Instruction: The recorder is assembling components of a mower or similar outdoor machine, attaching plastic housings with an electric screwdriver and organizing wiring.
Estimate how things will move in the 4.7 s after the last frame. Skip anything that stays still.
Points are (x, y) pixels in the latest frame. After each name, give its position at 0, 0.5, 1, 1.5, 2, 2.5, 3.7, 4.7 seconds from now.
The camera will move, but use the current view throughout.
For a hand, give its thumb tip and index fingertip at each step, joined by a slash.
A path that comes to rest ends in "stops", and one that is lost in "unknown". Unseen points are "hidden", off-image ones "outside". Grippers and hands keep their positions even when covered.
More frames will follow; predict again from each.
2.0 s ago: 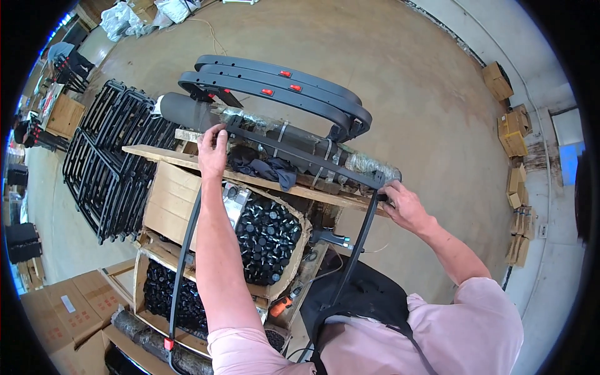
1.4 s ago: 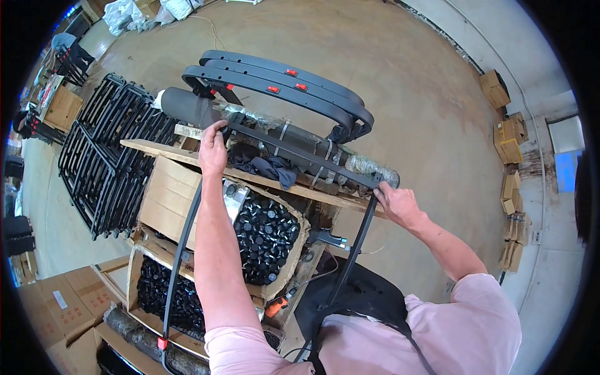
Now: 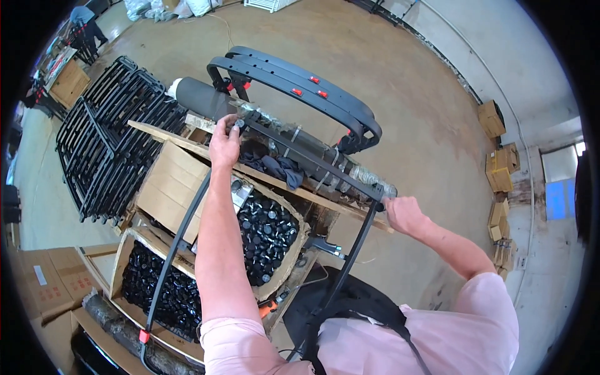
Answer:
black tubular handle frame with red clips: (267, 248) (265, 243) (255, 248) (251, 242) (246, 243) (243, 241) (240, 236) (225, 307)
left hand: (237, 124)/(236, 114) (237, 124)/(239, 112) (232, 124)/(211, 107) (229, 124)/(204, 107) (206, 132)/(185, 122) (249, 126)/(226, 120) (247, 122)/(235, 125) outside
right hand: (390, 210)/(389, 208) (384, 211)/(386, 205) (375, 206)/(388, 211) (374, 208)/(387, 210) (370, 206)/(381, 210) (369, 208)/(380, 211) (371, 211)/(380, 204) (363, 204)/(366, 194)

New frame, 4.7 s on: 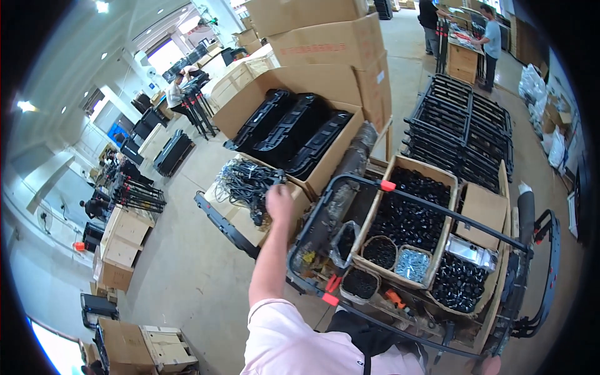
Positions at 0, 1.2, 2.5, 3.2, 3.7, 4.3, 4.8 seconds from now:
black power cord: (267, 186) (225, 176) (364, 254) (368, 278) (357, 285) (334, 306) (302, 339)
left hand: (288, 187)/(286, 188) (218, 172)/(222, 171) (351, 277)/(347, 286) (365, 305)/(366, 315) (357, 309)/(356, 319) (328, 321)/(327, 303) (244, 288)/(241, 273)
right hand: (478, 358)/(482, 358) (416, 304)/(425, 305) (438, 177)/(429, 181) (394, 212)/(379, 221) (398, 194)/(391, 203) (343, 233)/(335, 253) (300, 336)/(302, 352)

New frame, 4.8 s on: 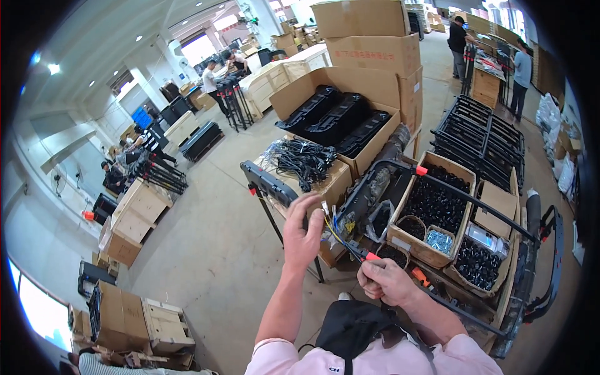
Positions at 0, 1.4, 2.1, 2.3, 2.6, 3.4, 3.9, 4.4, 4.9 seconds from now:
black power cord: (367, 267) (349, 283) (343, 277) (341, 273) (340, 272) (331, 271) (329, 266) (334, 272) (329, 267)
left hand: (318, 213)/(317, 200) (345, 263)/(350, 266) (346, 257)/(350, 261) (346, 254)/(349, 259) (345, 255)/(347, 260) (327, 280)/(328, 286) (321, 273)/(322, 280) (327, 288)/(328, 288) (321, 284)/(318, 288)
right hand: (366, 263)/(364, 285) (354, 287)/(350, 299) (347, 281)/(343, 291) (344, 277)/(340, 287) (343, 273)/(337, 283) (352, 251)/(356, 254) (355, 243)/(362, 252) (359, 233)/(356, 240) (373, 212)/(368, 217)

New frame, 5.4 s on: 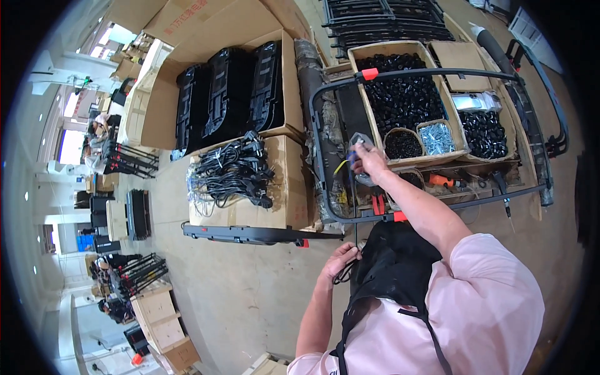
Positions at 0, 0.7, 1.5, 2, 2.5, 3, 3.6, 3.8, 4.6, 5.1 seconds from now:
black power cord: (355, 234) (351, 217) (353, 222) (361, 233) (367, 237) (366, 232) (365, 238) (365, 238) (365, 232) (362, 238)
small black plastic cord clip: hidden hidden hidden hidden hidden (359, 160) (397, 236) (382, 235) (369, 229) (348, 233)
left hand: (356, 250)/(359, 251) (357, 228)/(361, 231) (357, 229)/(360, 229) (361, 231)/(361, 226) (366, 236)/(370, 236) (366, 232)/(371, 232) (365, 228)/(369, 231) (364, 227)/(366, 230) (366, 232)/(370, 236) (361, 241)/(363, 235)
right hand: (357, 145)/(352, 150) (337, 186)/(342, 183) (347, 185)/(348, 182) (363, 173)/(364, 173) (362, 164)/(364, 164) (362, 161)/(364, 159) (398, 236)/(397, 235) (385, 231)/(383, 231) (371, 234)/(370, 230) (362, 238)/(356, 234)

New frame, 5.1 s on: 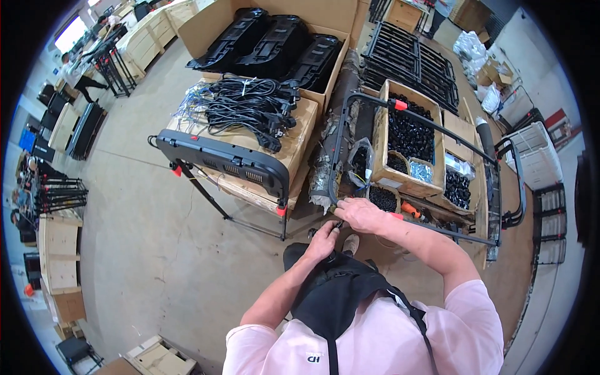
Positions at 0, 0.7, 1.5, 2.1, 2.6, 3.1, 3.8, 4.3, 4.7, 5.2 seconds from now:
black power cord: (337, 227) (338, 226) (336, 226) (336, 226) (338, 226) (332, 229) (334, 228) (331, 230) (328, 235) (337, 226)
red-handled pliers: (357, 203) (357, 203) (357, 203) (357, 203) (357, 203) (351, 206) (354, 242) (348, 238) (348, 241) (351, 235)
left hand: (336, 229)/(338, 225) (337, 227)/(339, 225) (339, 228)/(341, 232) (338, 230)/(342, 231) (335, 229)/(337, 233) (333, 233)/(334, 237) (336, 223)/(339, 225) (333, 221)/(336, 227) (334, 219)/(335, 221) (354, 192)/(345, 189)
right hand: (348, 221)/(343, 216) (348, 224)/(349, 220) (345, 225)/(343, 222) (348, 225)/(344, 222) (344, 230)/(343, 224) (350, 211)/(356, 203) (351, 257)/(358, 240) (346, 257)/(352, 234) (346, 260)/(356, 232) (344, 253)/(356, 225)

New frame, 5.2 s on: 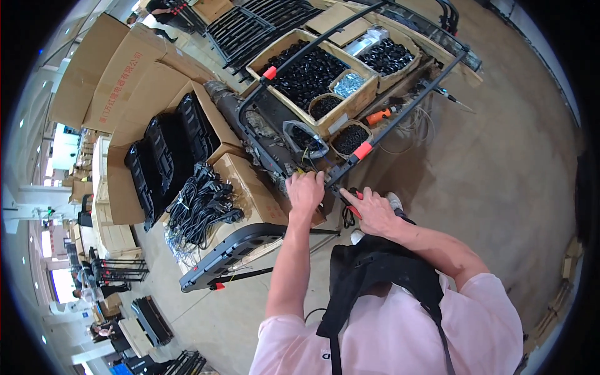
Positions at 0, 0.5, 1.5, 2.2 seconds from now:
black power cord: (337, 204) (328, 193) (326, 198) (327, 190)
red-handled pliers: (349, 202) (340, 196) (345, 192) (349, 183)
right hand: (363, 216)/(345, 190) (353, 211)/(337, 186) (359, 207)/(346, 186) (344, 192)/(348, 189)

